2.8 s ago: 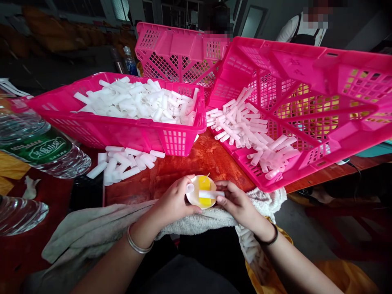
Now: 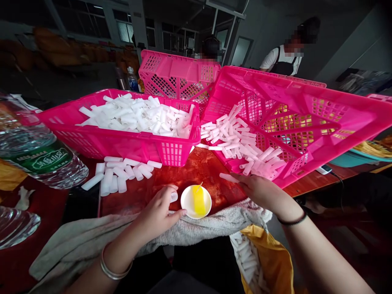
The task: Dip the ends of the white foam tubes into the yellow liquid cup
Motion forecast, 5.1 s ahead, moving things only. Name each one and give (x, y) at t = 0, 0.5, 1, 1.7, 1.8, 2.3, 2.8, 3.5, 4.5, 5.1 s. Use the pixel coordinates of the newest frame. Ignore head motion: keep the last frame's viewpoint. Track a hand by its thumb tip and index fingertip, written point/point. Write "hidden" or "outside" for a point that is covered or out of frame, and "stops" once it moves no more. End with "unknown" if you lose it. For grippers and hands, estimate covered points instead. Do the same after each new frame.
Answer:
slim white tube: (220, 167) (226, 170) (226, 170) (226, 170) (226, 170) (226, 170) (226, 170) (226, 170) (219, 172) (204, 193)
slim white tube: hidden (242, 179) (207, 203) (208, 208) (208, 207) (207, 211) (207, 206) (210, 217) hidden hidden
short translucent tube cap: (173, 197) (182, 197) (184, 196) (185, 197) (185, 196) (184, 195) (183, 204) (190, 220) hidden hidden
short translucent tube cap: hidden hidden hidden hidden hidden hidden hidden hidden (160, 182) (185, 198)
left hand: (182, 209)/(178, 192) (191, 222)/(187, 191) (195, 223)/(190, 190) (196, 223)/(191, 191) (196, 223)/(191, 191) (193, 221)/(189, 190) (184, 204)/(189, 197) (189, 225)/(194, 213) (154, 183)/(161, 183) (197, 224)/(191, 190)

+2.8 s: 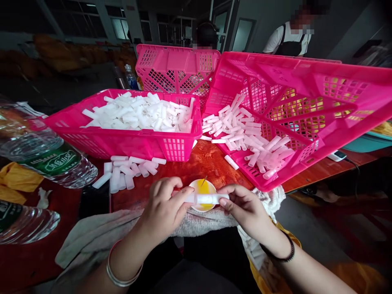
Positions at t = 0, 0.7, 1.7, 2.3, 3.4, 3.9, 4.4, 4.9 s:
slim white tube: (232, 162) (232, 162) (223, 165) (208, 187) (210, 199) (211, 200) (222, 193) (226, 221)
slim white tube: (211, 198) (214, 210) hidden hidden hidden hidden hidden hidden
short translucent tube cap: (187, 198) (195, 213) hidden hidden hidden hidden hidden hidden
short translucent tube cap: hidden hidden (165, 178) (190, 192) (190, 192) (190, 191) (185, 187) (215, 223)
left hand: (188, 198)/(193, 191) (194, 218)/(199, 206) (159, 179)/(166, 178) (203, 216)/(195, 184) (203, 215)/(196, 184) (202, 216)/(195, 185) (196, 201)/(192, 187) (218, 232)/(220, 230)
right hand: (220, 200)/(218, 197) (218, 212)/(214, 207) (221, 163)/(225, 164) (215, 190)/(206, 187) (218, 205)/(212, 203) (218, 207)/(215, 200) (226, 199)/(226, 194) (224, 210)/(228, 226)

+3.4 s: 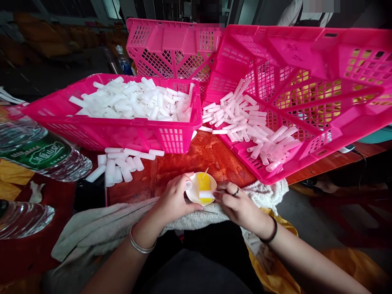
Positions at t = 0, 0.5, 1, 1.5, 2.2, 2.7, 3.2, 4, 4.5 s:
slim white tube: (210, 194) (212, 195) (223, 188) (226, 220) hidden hidden hidden hidden hidden
short translucent tube cap: (189, 185) (189, 185) (184, 181) (215, 220) hidden hidden hidden hidden hidden
slim white tube: hidden hidden hidden hidden hidden (210, 178) (208, 184) (210, 195) (213, 194)
short translucent tube cap: hidden hidden hidden hidden (160, 161) (171, 183) (186, 184) stops
left hand: (203, 209)/(195, 178) (202, 209)/(194, 178) (195, 195)/(191, 181) (218, 229)/(221, 226) (161, 165)/(162, 163) (170, 188)/(175, 183) (200, 208)/(193, 177) stops
right hand: (218, 199)/(212, 197) (218, 201)/(215, 193) (227, 194)/(227, 188) (225, 207)/(229, 223) (250, 141)/(248, 142) (216, 185)/(206, 175) (215, 187)/(209, 185) (216, 201)/(214, 196) (218, 198)/(215, 189)

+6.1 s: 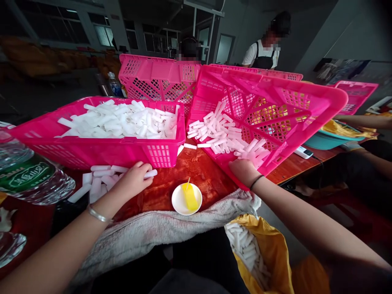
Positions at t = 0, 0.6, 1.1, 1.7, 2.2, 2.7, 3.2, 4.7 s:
short translucent tube cap: (150, 173) (158, 202) (176, 196) (175, 194) (175, 194) (175, 193) (175, 193) hidden
slim white tube: hidden (220, 169) (193, 188) (191, 197) (194, 203) (197, 203) (196, 205) hidden
left hand: (150, 177)/(150, 176) (165, 209)/(163, 194) (187, 220)/(181, 188) (185, 218)/(180, 187) (185, 217)/(180, 187) (184, 217)/(180, 187) (183, 216)/(180, 187) (102, 189)/(99, 186)
right hand: (236, 165)/(234, 169) (222, 174)/(223, 170) (198, 191)/(193, 183) (198, 200)/(192, 197) (203, 204)/(197, 200) (203, 207)/(199, 203) (205, 211)/(198, 213) (237, 221)/(236, 213)

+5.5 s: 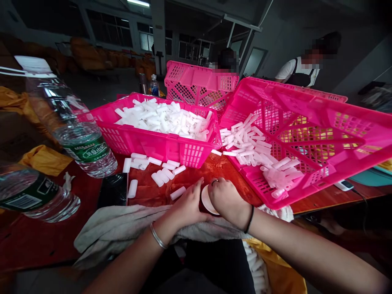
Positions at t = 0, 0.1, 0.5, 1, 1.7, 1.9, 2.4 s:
left hand: (213, 221)/(205, 179) (214, 221)/(205, 178) (211, 219)/(203, 178) (211, 217)/(204, 178) (203, 216)/(202, 178) (203, 216)/(202, 178) (170, 208)/(160, 184)
right hand: (212, 192)/(211, 192) (217, 191)/(215, 191) (221, 188)/(218, 192) (222, 186)/(222, 189) (231, 196)/(228, 202) (225, 185)/(223, 191) (213, 189)/(213, 191)

